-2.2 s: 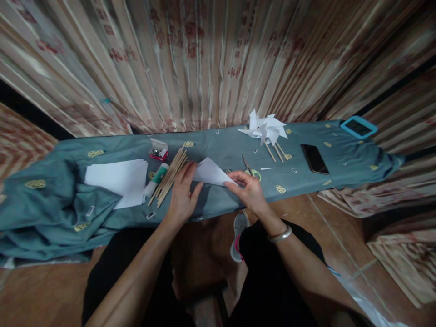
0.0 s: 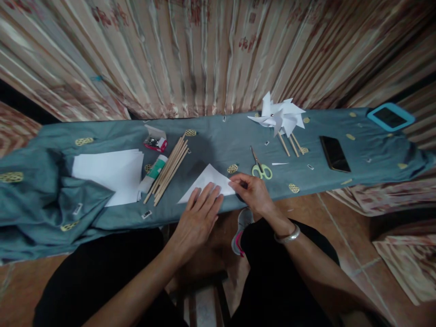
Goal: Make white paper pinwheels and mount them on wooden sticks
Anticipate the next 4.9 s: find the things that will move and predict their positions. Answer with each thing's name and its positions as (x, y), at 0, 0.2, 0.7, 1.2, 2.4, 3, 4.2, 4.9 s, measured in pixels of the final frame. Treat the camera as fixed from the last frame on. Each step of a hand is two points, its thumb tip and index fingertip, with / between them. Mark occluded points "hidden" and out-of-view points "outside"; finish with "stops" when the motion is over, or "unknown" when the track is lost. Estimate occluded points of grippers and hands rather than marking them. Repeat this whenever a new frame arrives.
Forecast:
square white paper sheet: (208, 183) (207, 183) (207, 183) (207, 184) (210, 188) (210, 188) (216, 173) (223, 170)
left hand: (213, 213)/(222, 197) (215, 216)/(220, 196) (215, 216)/(218, 195) (215, 216)/(218, 195) (184, 223)/(187, 200) (181, 225)/(184, 202) (176, 188)/(176, 170) (212, 174)/(207, 175)
right hand: (230, 183)/(228, 184) (229, 183)/(228, 184) (229, 182)/(227, 183) (229, 181)/(227, 182) (245, 189)/(241, 176) (244, 180)/(239, 171) (243, 186)/(238, 186) (263, 168)/(263, 161)

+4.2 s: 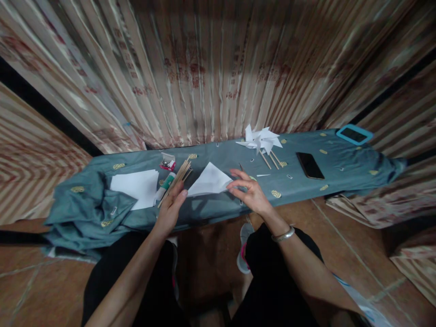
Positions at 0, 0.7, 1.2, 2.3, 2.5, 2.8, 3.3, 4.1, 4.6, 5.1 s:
square white paper sheet: (210, 181) (216, 179) (205, 168) (198, 159) (199, 159) (200, 160) (200, 161) (203, 163) (205, 164) (207, 166)
green-handled scissors: (245, 175) (246, 176) (243, 176) (224, 191) stops
left hand: (183, 190)/(183, 181) (207, 182)/(205, 185) (193, 168)/(189, 168) (189, 164)/(185, 163) (189, 164)/(186, 163) (190, 165)/(186, 165) (190, 165)/(187, 165) (193, 167)/(189, 166) (195, 168)/(191, 167) (198, 170)/(194, 170)
right hand: (230, 189)/(227, 189) (248, 179)/(249, 173) (243, 178)/(245, 177) (224, 198)/(217, 197) (224, 198)/(217, 197) (223, 198)/(216, 195) (224, 200)/(216, 195) (222, 199)/(217, 195) (222, 199)/(217, 194) (221, 198)/(221, 199)

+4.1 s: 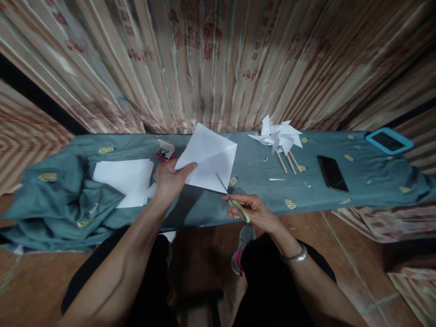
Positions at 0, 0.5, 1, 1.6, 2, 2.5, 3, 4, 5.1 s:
square white paper sheet: (208, 159) (211, 161) (213, 163) (214, 164) (214, 165) (215, 164) (208, 166) (222, 165) (206, 155)
green-handled scissors: (231, 199) (231, 198) (232, 199) (231, 198) (232, 198) (232, 199) (265, 189) (248, 171) (236, 176)
left hand: (195, 164)/(190, 160) (198, 166)/(193, 162) (201, 168)/(197, 166) (203, 170)/(198, 168) (204, 171)/(200, 168) (203, 171)/(199, 169) (197, 172)/(193, 169) (229, 184)/(224, 174) (207, 167)/(201, 162)
right hand: (230, 211)/(222, 201) (229, 211)/(222, 201) (228, 210)/(226, 208) (228, 209)/(230, 210) (228, 210)/(231, 212) (227, 210)/(231, 211) (261, 198)/(253, 190) (235, 176)/(242, 168) (225, 184)/(225, 178)

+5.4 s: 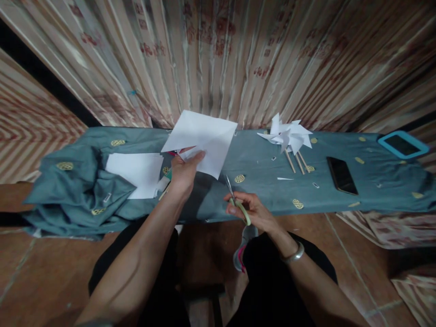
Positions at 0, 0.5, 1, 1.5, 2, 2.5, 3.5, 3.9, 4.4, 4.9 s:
square white paper sheet: (203, 142) (208, 146) (210, 147) (210, 147) (211, 147) (211, 147) (212, 149) (214, 151) (216, 153) (218, 154)
left hand: (208, 153)/(202, 147) (213, 156)/(207, 151) (215, 159)/(209, 153) (214, 158)/(208, 153) (215, 159)/(209, 153) (216, 158)/(208, 154) (215, 160)/(210, 157) (216, 162)/(211, 158) (217, 164)/(213, 159) (219, 165)/(214, 157)
right hand: (226, 210)/(225, 204) (224, 207)/(220, 206) (223, 206)/(220, 205) (224, 206)/(220, 205) (223, 206)/(219, 204) (223, 206)/(219, 204) (221, 209)/(220, 203) (221, 209)/(221, 201) (221, 208)/(221, 200) (221, 206)/(219, 198)

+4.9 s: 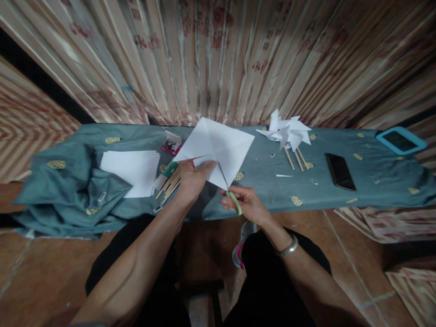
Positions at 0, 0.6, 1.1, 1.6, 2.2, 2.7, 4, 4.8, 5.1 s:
square white paper sheet: (216, 151) (216, 151) (217, 153) (215, 152) (221, 164) (236, 153) (204, 142) stops
green-handled scissors: (229, 190) (229, 189) (230, 189) (230, 191) (266, 170) (271, 163) (230, 193) stops
left hand: (217, 163)/(211, 154) (218, 164)/(212, 159) (219, 165)/(215, 160) (216, 163)/(211, 157) (213, 174)/(215, 170) (215, 164)/(202, 145) (193, 148)/(195, 146) stops
right hand: (219, 204)/(217, 196) (219, 204)/(218, 196) (219, 202)/(218, 196) (221, 202)/(220, 198) (265, 168)/(251, 170) (253, 166)/(258, 163) (222, 202)/(222, 203) stops

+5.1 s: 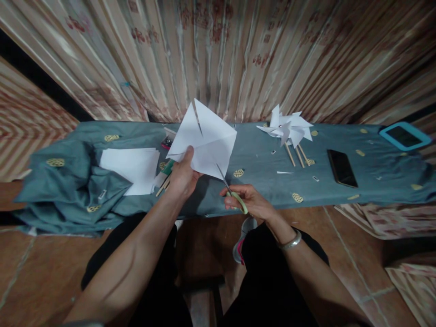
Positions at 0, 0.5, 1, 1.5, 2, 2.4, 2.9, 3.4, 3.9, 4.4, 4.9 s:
square white paper sheet: (203, 141) (205, 143) (207, 144) (209, 147) (211, 147) (213, 149) (214, 150) (208, 147) (223, 167) (230, 172) (225, 155)
green-handled scissors: (229, 190) (229, 187) (229, 186) (229, 184) (229, 183) (230, 183) (230, 183) (228, 187) (273, 161) (262, 165) (253, 161)
left hand: (193, 146)/(194, 142) (196, 148)/(197, 145) (197, 150)/(198, 146) (200, 151)/(200, 147) (201, 152)/(201, 146) (204, 153)/(204, 148) (204, 154)/(202, 147) (196, 150)/(197, 144) (212, 162)/(212, 154) (215, 159)/(220, 163) (230, 168)/(227, 163)
right hand: (223, 202)/(222, 200) (222, 202)/(222, 197) (222, 199)/(221, 195) (221, 198)/(222, 194) (219, 200)/(222, 195) (219, 198)/(222, 195) (218, 196)/(222, 197) (223, 203)/(223, 199) (258, 168)/(258, 163) (247, 177)/(248, 170) (236, 162)/(241, 161)

